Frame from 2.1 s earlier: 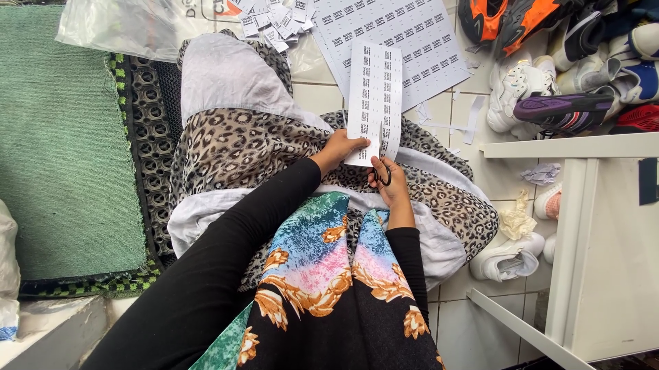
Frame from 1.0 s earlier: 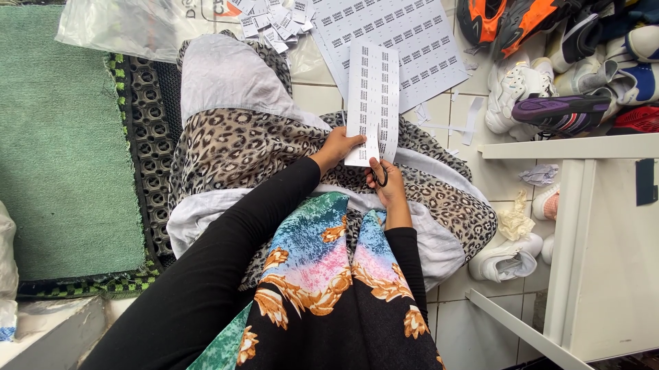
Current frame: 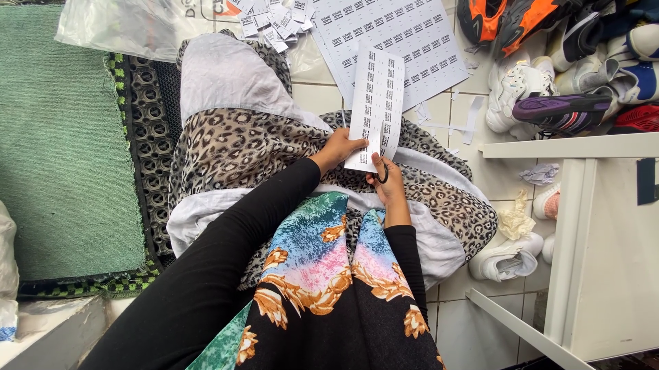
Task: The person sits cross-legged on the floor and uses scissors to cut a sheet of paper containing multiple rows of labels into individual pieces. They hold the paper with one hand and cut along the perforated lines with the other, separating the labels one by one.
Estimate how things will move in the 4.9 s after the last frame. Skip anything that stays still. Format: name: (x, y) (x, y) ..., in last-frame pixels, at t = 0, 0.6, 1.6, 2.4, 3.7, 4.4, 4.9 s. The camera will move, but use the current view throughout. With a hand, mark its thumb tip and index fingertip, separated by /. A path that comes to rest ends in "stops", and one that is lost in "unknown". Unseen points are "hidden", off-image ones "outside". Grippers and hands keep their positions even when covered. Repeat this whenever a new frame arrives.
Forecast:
wide white label strip: (377, 109) (378, 112) (372, 120) (372, 121) stops

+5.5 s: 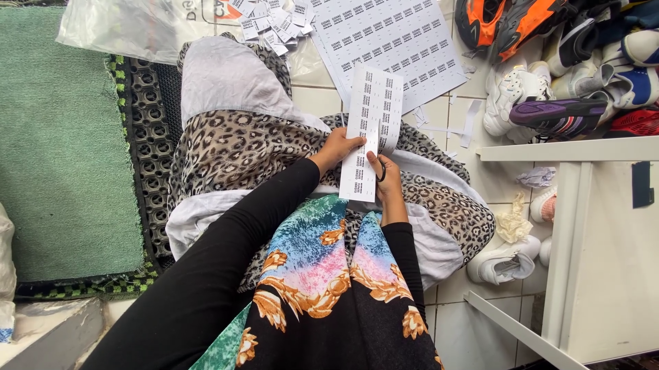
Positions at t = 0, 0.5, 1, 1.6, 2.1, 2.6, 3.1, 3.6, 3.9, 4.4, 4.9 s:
black-handled scissors: (380, 158) (381, 156) (382, 155) (382, 153) (380, 155) (381, 153) (381, 148) (382, 146) (381, 144) stops
wide white label strip: (370, 132) (371, 133) (371, 136) (370, 137) (367, 140) (366, 141) stops
right hand: (365, 149)/(365, 161) (367, 146)/(366, 160) (369, 144)/(367, 157) (367, 146)/(367, 156) (366, 147)/(364, 157) (364, 145)/(365, 154) (367, 141)/(367, 153) (367, 140)/(367, 151) (365, 138)/(367, 148) stops

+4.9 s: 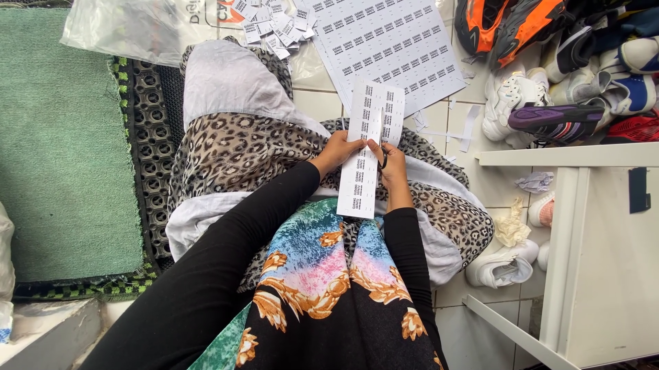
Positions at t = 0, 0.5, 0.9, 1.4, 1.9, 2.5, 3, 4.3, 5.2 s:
black-handled scissors: (382, 144) (383, 142) (384, 139) (385, 139) (386, 137) (386, 137) (387, 133) (393, 134) (396, 130)
right hand: (365, 137)/(369, 148) (365, 134)/(370, 145) (369, 131)/(371, 141) (367, 131)/(373, 143) (371, 128)/(373, 137) (370, 127)/(372, 139) (371, 126)/(373, 136) (376, 121)/(378, 133) (385, 120)/(388, 132)

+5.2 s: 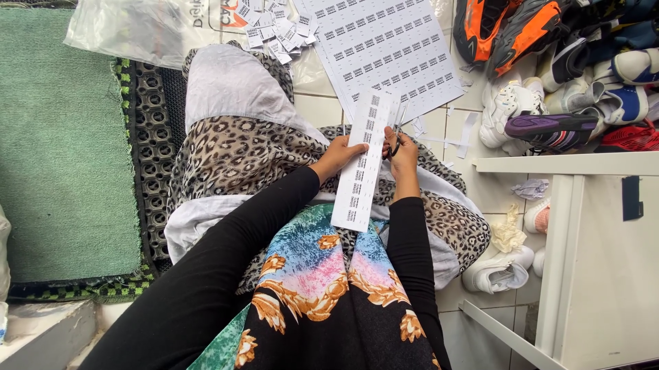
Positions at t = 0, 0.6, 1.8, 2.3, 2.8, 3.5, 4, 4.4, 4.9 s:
black-handled scissors: (396, 136) (419, 163) (386, 173) (421, 174) (436, 178) (405, 177) (374, 179) (357, 178) (366, 174)
wide white label strip: (362, 159) (366, 69) (370, 36) stops
narrow white label strip: hidden (373, 151) (366, 162) (384, 166) (418, 156) (389, 142) (386, 130) stops
left hand: (370, 147)/(365, 147) (367, 60)/(343, 60) (359, 162)/(367, 144) (355, 178)/(384, 155) (364, 146)/(372, 130) (351, 139)/(356, 120) (347, 129)/(347, 111) (343, 118)/(347, 114) (342, 117)/(346, 114)
right hand: (385, 125)/(388, 137) (406, 157)/(409, 163) (363, 173)/(378, 164) (396, 174)/(414, 167) (420, 166)/(437, 168) (389, 170)/(406, 169) (357, 175)/(368, 166) (345, 182)/(356, 166) (351, 183)/(362, 169)

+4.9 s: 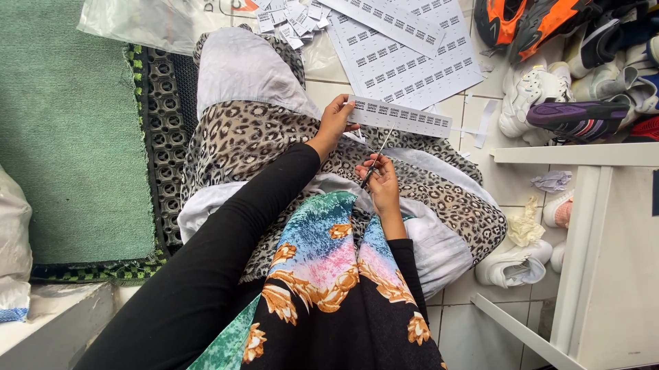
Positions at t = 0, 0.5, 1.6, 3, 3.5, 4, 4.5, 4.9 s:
left hand: (352, 102)/(357, 99) (352, 102)/(356, 98) (357, 111)/(358, 95) (356, 112)/(356, 96) (356, 111)/(357, 96) (355, 111)/(357, 95) (354, 115)/(357, 94) (362, 118)/(361, 96)
right hand: (361, 170)/(373, 155) (354, 174)/(363, 160) (351, 164)/(358, 168) (357, 158)/(363, 165) (357, 158)/(364, 164) (358, 158)/(363, 164) (357, 160)/(363, 163) (356, 158)/(358, 160)

